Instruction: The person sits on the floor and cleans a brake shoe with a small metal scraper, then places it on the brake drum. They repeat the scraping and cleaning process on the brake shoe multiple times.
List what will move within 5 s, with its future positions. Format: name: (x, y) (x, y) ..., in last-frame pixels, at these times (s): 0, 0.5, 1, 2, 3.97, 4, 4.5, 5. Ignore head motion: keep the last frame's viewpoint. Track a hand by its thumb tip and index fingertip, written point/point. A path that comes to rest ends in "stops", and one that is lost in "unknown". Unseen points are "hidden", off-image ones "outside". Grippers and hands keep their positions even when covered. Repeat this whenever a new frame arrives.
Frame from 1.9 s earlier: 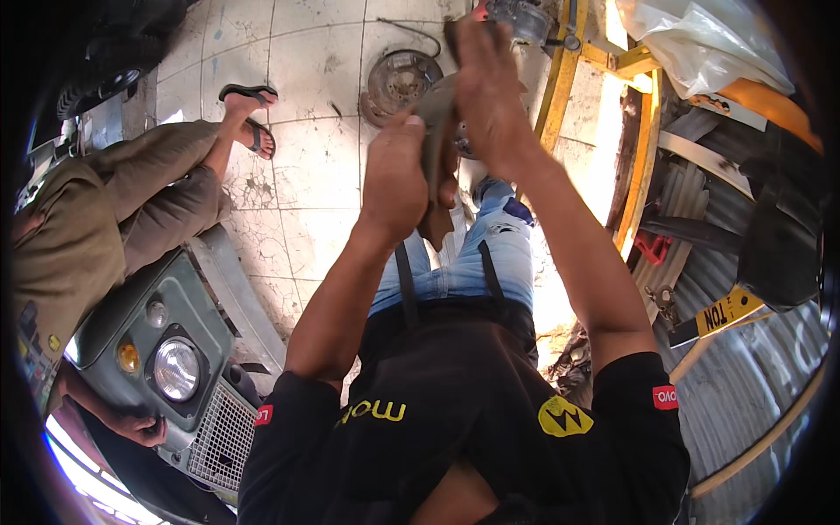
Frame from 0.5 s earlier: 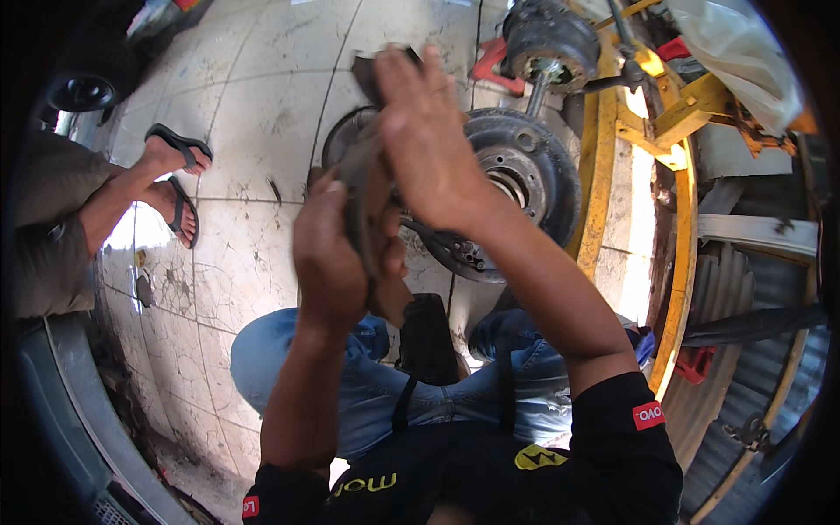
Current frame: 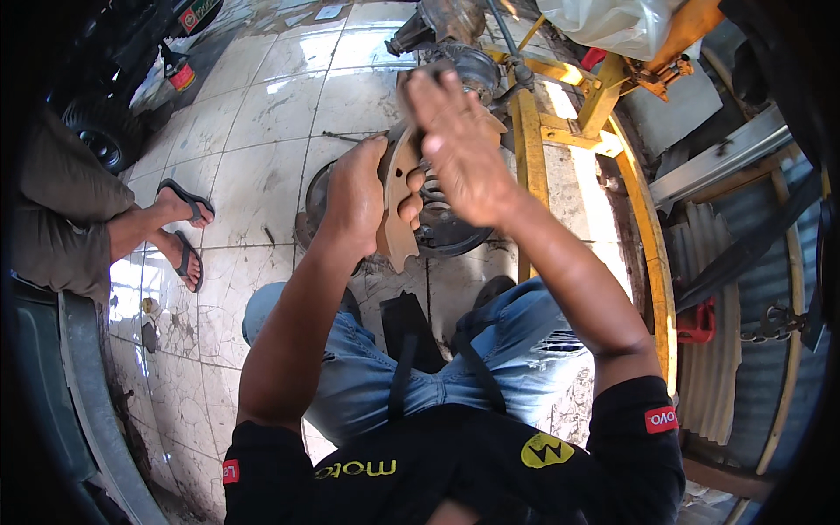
curved rusty brake shoe: (400, 164) (403, 166) (400, 178) (405, 196) (399, 205) stops
folded brown sandpaper piece: (420, 84) (422, 110) (423, 128) (433, 151) (434, 160) stops
left hand: (379, 142)/(416, 158) (382, 147)/(414, 158) (379, 172)/(407, 176) (385, 188)/(414, 190) (376, 193)/(403, 197) stops
right hand: (425, 140)/(415, 82) (427, 145)/(428, 109) (415, 172)/(417, 134) (437, 205)/(418, 163) (444, 210)/(421, 164) (443, 209)/(423, 163) (436, 208)/(432, 161) (434, 194)/(431, 155)

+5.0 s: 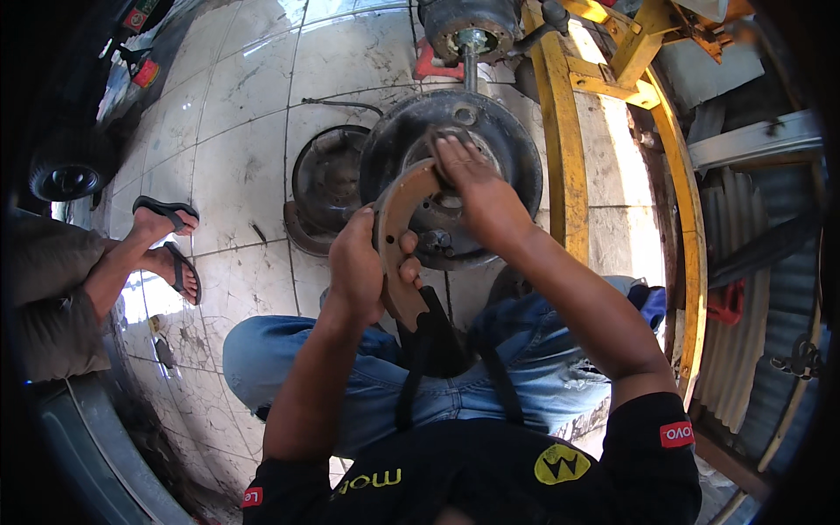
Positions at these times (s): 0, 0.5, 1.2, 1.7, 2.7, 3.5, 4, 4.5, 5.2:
curved rusty brake shoe: (391, 217) (393, 220) (393, 225) (410, 213) (447, 201) (398, 225) (398, 230) (388, 212) (390, 217)
folded brown sandpaper piece: (446, 142) (436, 141) (412, 159) (488, 176) (491, 170) (489, 156) (490, 169) (487, 159) (487, 154)
left hand: (365, 210)/(404, 209) (367, 212)/(408, 213) (367, 213)/(405, 211) (377, 212)/(409, 202) (408, 242)/(410, 201) (372, 227)/(412, 217) (373, 224)/(413, 225) (364, 209)/(405, 205) (367, 212)/(409, 212)
right hand: (446, 191)/(437, 138) (452, 203)/(434, 148) (444, 228)/(404, 174) (508, 187)/(487, 133) (511, 193)/(489, 131) (488, 189)/(479, 149) (489, 207)/(481, 171) (484, 193)/(477, 156) (483, 190)/(477, 153)

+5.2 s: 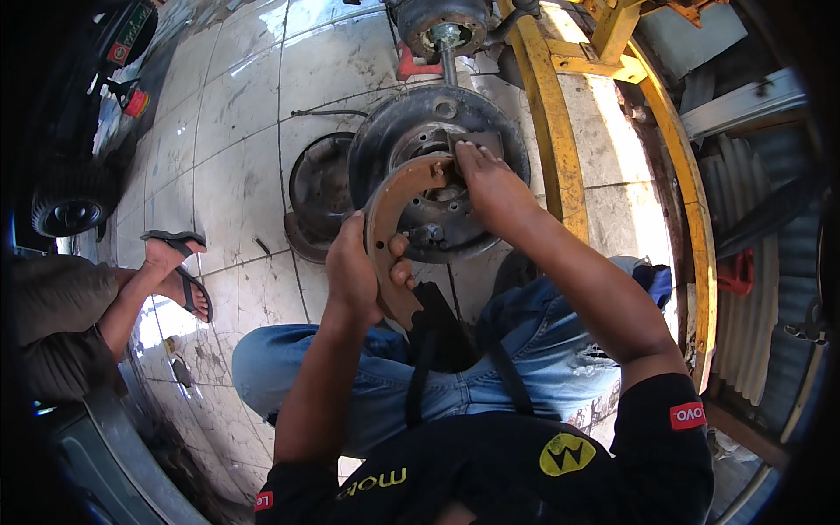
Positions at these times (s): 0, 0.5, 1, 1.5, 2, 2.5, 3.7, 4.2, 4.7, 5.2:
folded brown sandpaper piece: (472, 144) (473, 147) (461, 153) (458, 151) (466, 150) (460, 154) (450, 161) (450, 159) (455, 152) (466, 145)
right hand: (473, 180)/(463, 144) (474, 189)/(463, 146) (471, 192)/(458, 150) (474, 188)/(459, 151) (477, 187)/(461, 152) (474, 187)/(459, 161) (484, 187)/(452, 146) (483, 186)/(453, 145) (481, 196)/(464, 151) (471, 182)/(463, 146)

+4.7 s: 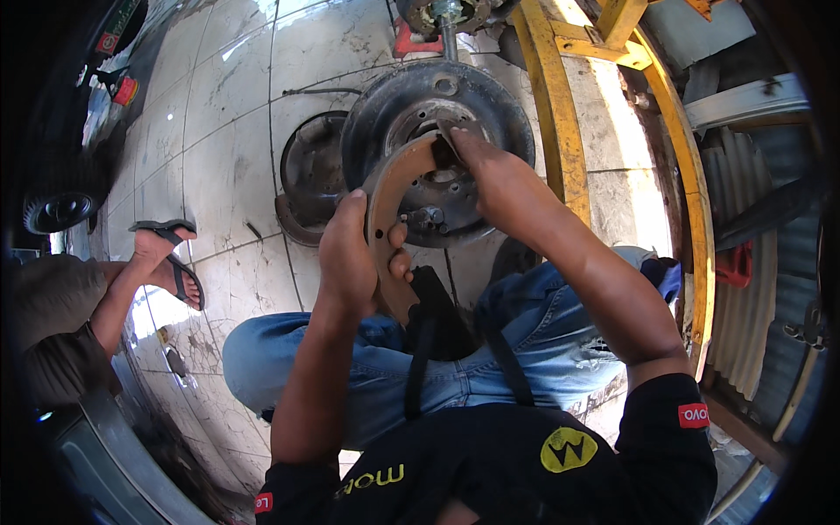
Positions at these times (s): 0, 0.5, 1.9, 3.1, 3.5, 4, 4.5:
curved rusty brake shoe: (383, 199) (377, 195) (373, 200) (375, 198) (369, 197) (364, 199) (367, 203)
folded brown sandpaper piece: (453, 133) (464, 125) (470, 128) (470, 147) (487, 154) (484, 137) (469, 134)
right hand: (481, 178)/(462, 131) (470, 164)/(461, 126) (477, 171)/(469, 131) (493, 159)/(480, 115) (507, 168)/(495, 128) (473, 177)/(460, 132) (462, 172)/(444, 132)

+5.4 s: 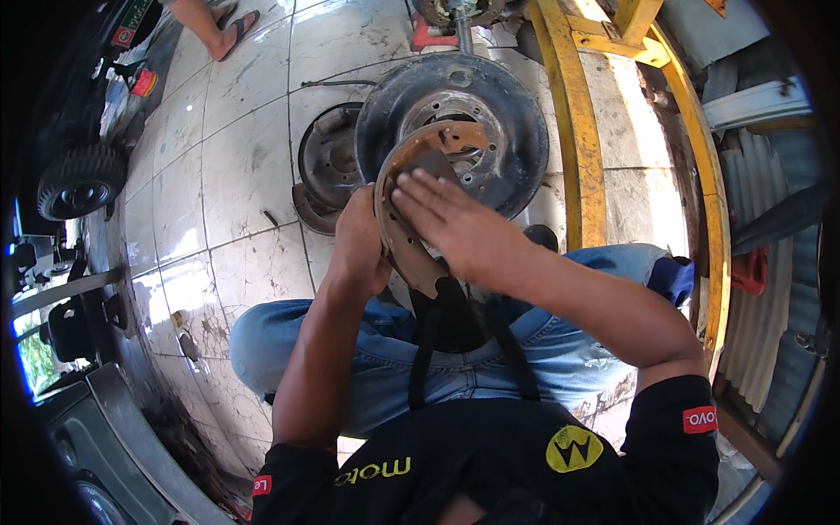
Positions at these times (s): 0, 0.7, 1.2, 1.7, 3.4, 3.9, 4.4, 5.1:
curved rusty brake shoe: (388, 199) (390, 203) (389, 201) (397, 198) (431, 143) (416, 148) (399, 187) (413, 148)
folded brown sandpaper piece: (428, 169) (423, 154) (429, 154) (390, 148) (392, 168) (375, 156) (400, 133) (368, 163)
left hand: (375, 182)/(404, 183) (410, 208)/(404, 192) (380, 182)/(404, 180) (377, 179)/(408, 171) (394, 168)/(422, 158) (382, 166)/(413, 160) (379, 167)/(408, 164) (380, 170)/(408, 167)
right hand: (444, 233)/(399, 191) (461, 204)/(409, 170) (473, 201)/(417, 168) (421, 187)/(401, 136) (407, 211)/(389, 164) (390, 203)/(368, 178) (398, 172)/(378, 149) (391, 192)/(369, 170)

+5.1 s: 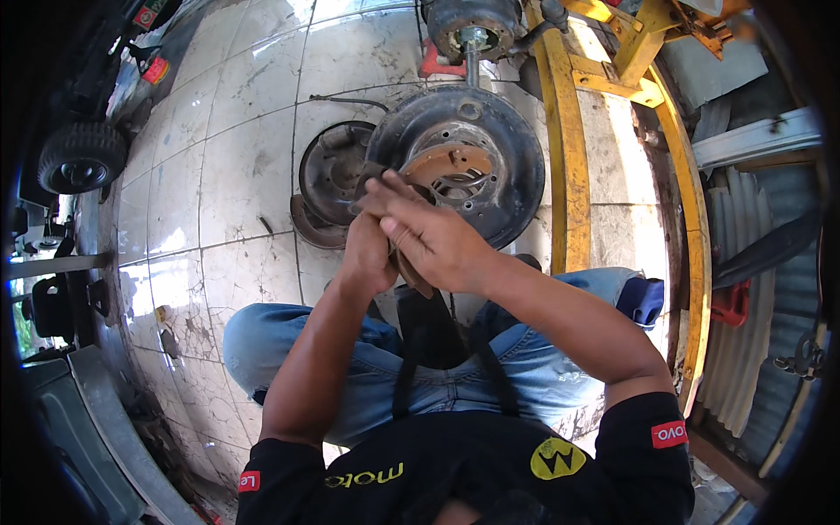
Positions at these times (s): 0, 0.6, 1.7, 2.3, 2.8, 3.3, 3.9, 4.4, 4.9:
curved rusty brake shoe: (415, 172) (413, 172) (394, 183) (438, 152) (436, 180) (431, 199) (358, 179) (280, 177) (309, 179)
folded brown sandpaper piece: (374, 181) (372, 188) (517, 118) (490, 166) (457, 157) (479, 147) (520, 135) (503, 173) (479, 171)
left hand: (382, 190)/(408, 189) (388, 196)/(410, 195) (388, 182)/(400, 187) (448, 215)/(424, 176) (427, 199)/(402, 148) (401, 182)/(378, 146) (307, 171)/(282, 162) (265, 214)/(256, 223) (314, 220)/(303, 221)
right hand: (394, 211)/(374, 188) (394, 212)/(374, 191) (531, 111)/(524, 113) (510, 116)/(490, 120) (443, 162)/(436, 155) (471, 153)/(465, 139) (519, 133)/(513, 116) (505, 161)/(500, 148) (485, 159)/(480, 149)

